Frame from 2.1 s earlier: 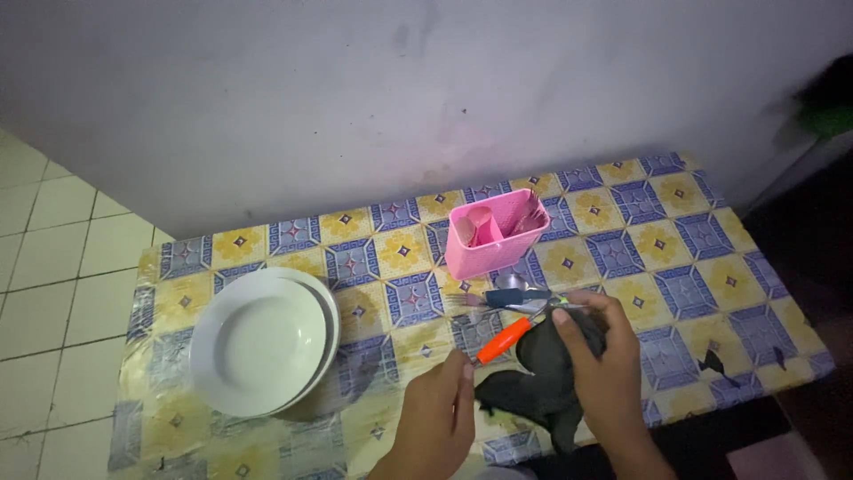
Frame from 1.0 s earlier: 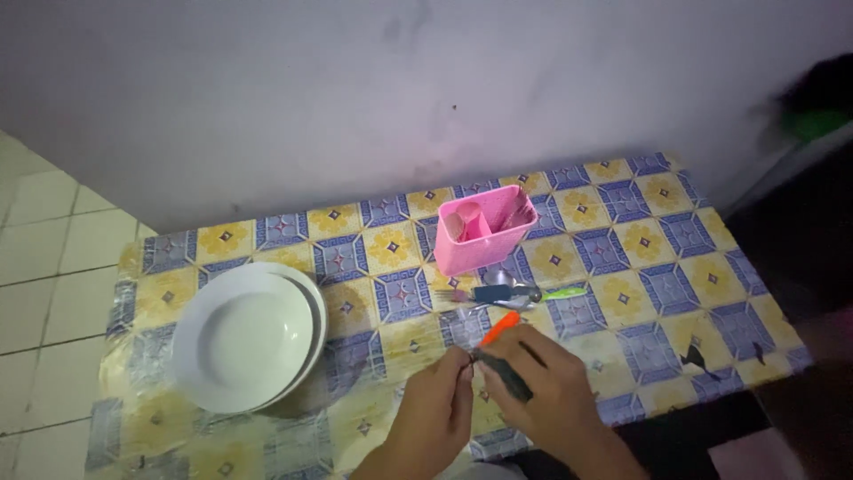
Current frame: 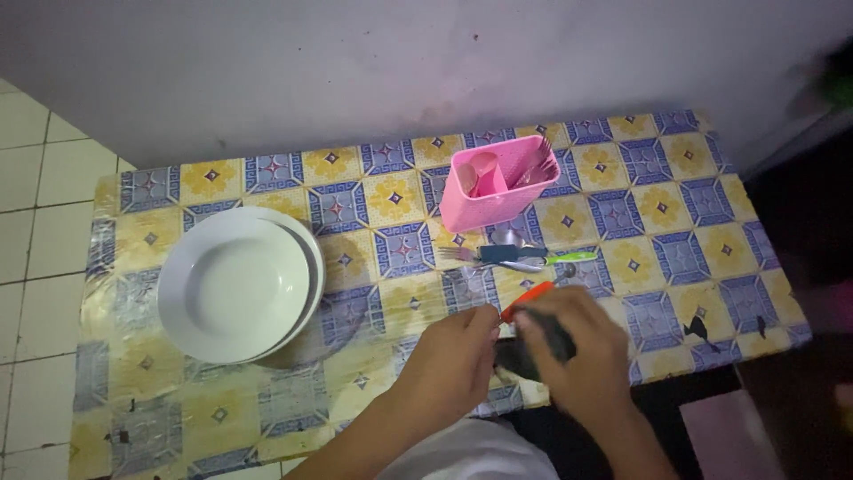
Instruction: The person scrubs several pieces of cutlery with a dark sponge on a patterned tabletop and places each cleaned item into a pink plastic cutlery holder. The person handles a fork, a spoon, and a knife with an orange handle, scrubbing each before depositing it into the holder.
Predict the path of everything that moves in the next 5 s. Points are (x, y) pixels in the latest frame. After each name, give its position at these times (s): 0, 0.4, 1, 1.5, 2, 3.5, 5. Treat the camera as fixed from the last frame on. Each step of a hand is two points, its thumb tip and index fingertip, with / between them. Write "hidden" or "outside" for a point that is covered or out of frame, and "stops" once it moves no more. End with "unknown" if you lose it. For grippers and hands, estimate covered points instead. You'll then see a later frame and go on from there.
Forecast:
orange-handled metal scoop spoon: (507, 313) (502, 314) (503, 317) (508, 316) (490, 289) (484, 310) (539, 309)
dark cleaning cloth: (536, 344) (546, 338) (563, 325) (557, 311) (554, 341) (514, 324) (589, 355)
left hand: (488, 348)/(489, 338) (486, 345)/(494, 325) (492, 329)/(488, 347) (497, 339)/(493, 336) (478, 309)/(475, 328) (468, 334)/(476, 330) (518, 308)/(539, 299)
right hand: (523, 325)/(528, 309) (537, 304)/(539, 292) (546, 323)/(544, 290) (543, 308)/(554, 278) (546, 327)/(556, 302) (499, 327)/(499, 294) (566, 341)/(566, 327)

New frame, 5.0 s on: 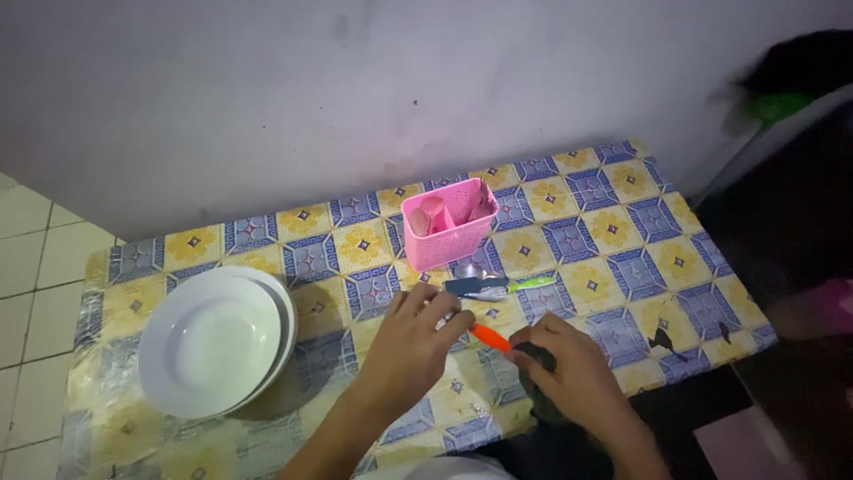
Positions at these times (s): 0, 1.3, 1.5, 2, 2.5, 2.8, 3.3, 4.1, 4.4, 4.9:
orange-handled metal scoop spoon: (480, 332) (526, 339) (525, 339) (530, 323) (547, 328) (538, 326) (525, 324) (512, 325) stops
dark cleaning cloth: (537, 373) (559, 322) (557, 328) (584, 330) (578, 322) (570, 311) (554, 322) (548, 322) (546, 329) (541, 324)
left hand: (453, 331)/(470, 320) (523, 325)/(532, 348) (519, 328)/(530, 355) (521, 321)/(536, 346) (541, 333)/(546, 359) (533, 343)/(548, 344) (520, 339)/(528, 335) (512, 355)/(507, 327) stops
right hand: (514, 362)/(515, 349) (534, 327)/(532, 302) (545, 329)/(530, 307) (587, 313)/(603, 292) (563, 317)/(565, 301) (567, 315)/(565, 296) (544, 328)/(540, 310) (538, 326)/(537, 309) (544, 315)/(541, 297) (537, 322)/(535, 307)

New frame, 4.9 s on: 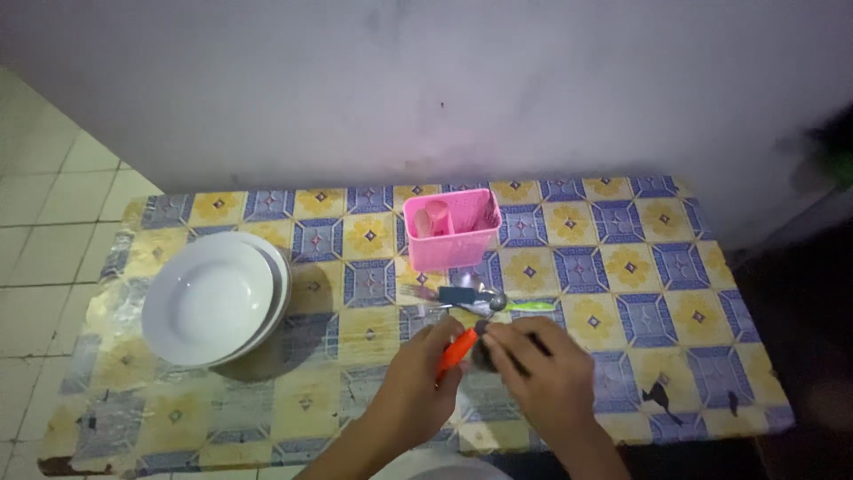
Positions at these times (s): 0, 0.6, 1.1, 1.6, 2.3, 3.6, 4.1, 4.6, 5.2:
orange-handled metal scoop spoon: (468, 340) (477, 360) (471, 360) (450, 356) (446, 357) (444, 354) (498, 365) (463, 348) (435, 313)
dark cleaning cloth: (496, 347) (504, 369) (499, 356) (491, 345) (477, 352) (521, 343) (529, 358) (493, 349) (467, 327)
left hand: (459, 372)/(465, 338) (474, 392)/(479, 365) (461, 396)/(468, 362) (447, 383)/(447, 363) (437, 363)/(455, 369) (438, 381)/(442, 351) (486, 383)/(494, 355) (450, 369)/(461, 335) (421, 338)/(431, 309)
right hand: (494, 344)/(493, 329) (496, 357)/(497, 339) (490, 345)/(492, 331) (488, 341)/(491, 323) (472, 339)/(473, 320) (507, 336)/(509, 322) (519, 344)/(525, 330) (486, 333)/(490, 316) (495, 306)/(487, 281)

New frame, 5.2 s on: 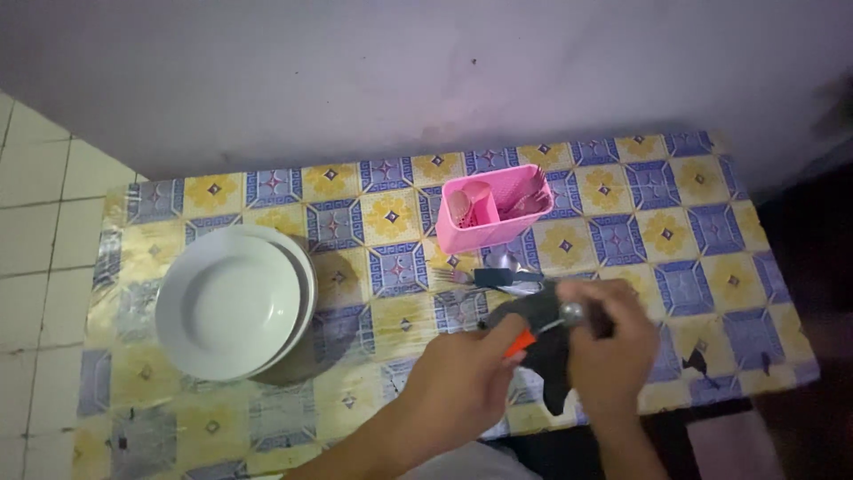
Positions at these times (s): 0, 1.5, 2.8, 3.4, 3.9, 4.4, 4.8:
orange-handled metal scoop spoon: (525, 340) (497, 339) (501, 323) (529, 344) (539, 356) (601, 336) (602, 251)
dark cleaning cloth: (546, 341) (536, 316) (543, 336) (564, 361) (572, 384) (637, 349) (663, 299)
left hand: (511, 368)/(521, 336) (493, 366)/(503, 339) (492, 328)/(496, 348) (521, 354)/(525, 368) (534, 364)/(538, 371) (605, 345)/(597, 351) (598, 262)/(606, 241)
right hand: (575, 316)/(568, 291) (543, 297)/(549, 297) (537, 320)/(560, 298) (559, 332)/(567, 315) (598, 334)/(587, 322) (635, 314)/(633, 298) (670, 262)/(682, 227)

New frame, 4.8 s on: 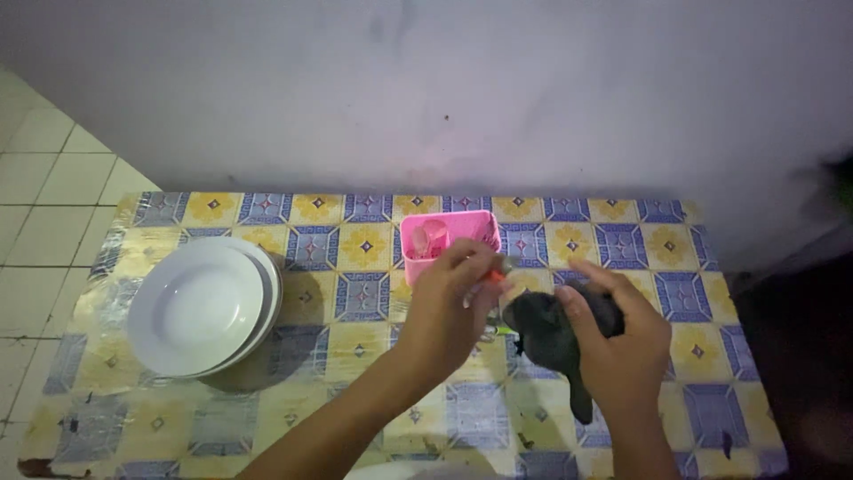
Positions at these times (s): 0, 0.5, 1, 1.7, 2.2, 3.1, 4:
orange-handled metal scoop spoon: (494, 276) (470, 236) (464, 234) (468, 230) (471, 235) stops
dark cleaning cloth: (557, 331) (544, 322) (532, 327) (528, 329) (529, 327) (530, 358) (490, 394)
left hand: (497, 288)/(501, 268) (470, 240)/(477, 214) (464, 242)/(472, 225) (465, 232)/(473, 222) (469, 233)/(467, 230) (459, 312)/(464, 303) (408, 349)/(412, 330)
right hand: (565, 297)/(578, 266) (540, 296)/(546, 280) (526, 300)/(528, 285) (517, 311)/(522, 298) (516, 309)/(520, 295) (521, 332)/(527, 308) (477, 361)/(485, 333)

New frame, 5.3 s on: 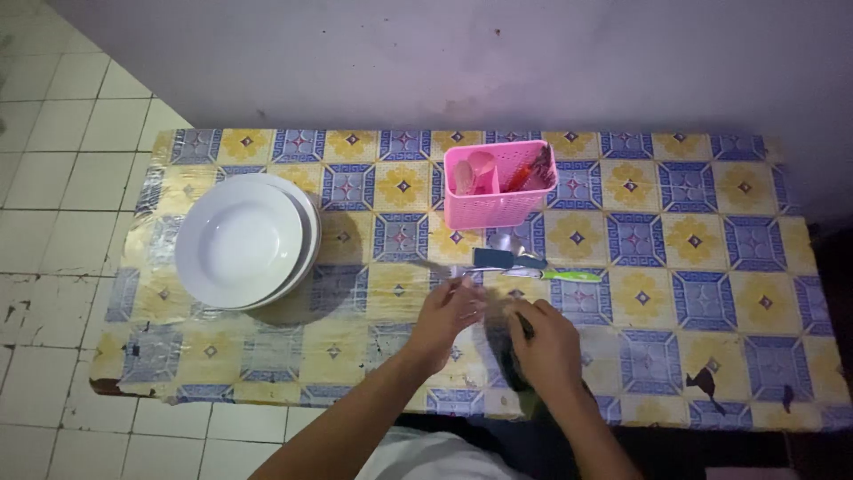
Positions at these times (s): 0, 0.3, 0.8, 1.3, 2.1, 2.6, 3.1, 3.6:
dark cleaning cloth: (517, 353) (513, 371) (480, 332) (449, 323) (441, 327) (440, 317) (438, 309) (423, 308)
metal fork: (456, 284) (447, 280) (452, 279) (412, 265) (411, 252) (448, 284) (436, 294) (431, 281)
left hand: (466, 285)/(477, 287) (453, 275)/(461, 291) (473, 314)/(483, 308) (430, 289)/(439, 291) (428, 273)/(439, 272) (430, 300)/(427, 322) (412, 317)/(410, 340) (408, 306)/(401, 329)
right hand: (512, 320)/(512, 308) (512, 328)/(514, 319) (493, 299)/(518, 280) (467, 311)/(469, 301) (449, 308)/(472, 279) (444, 318)/(454, 286) (444, 309)/(441, 271) (428, 302)/(435, 266)

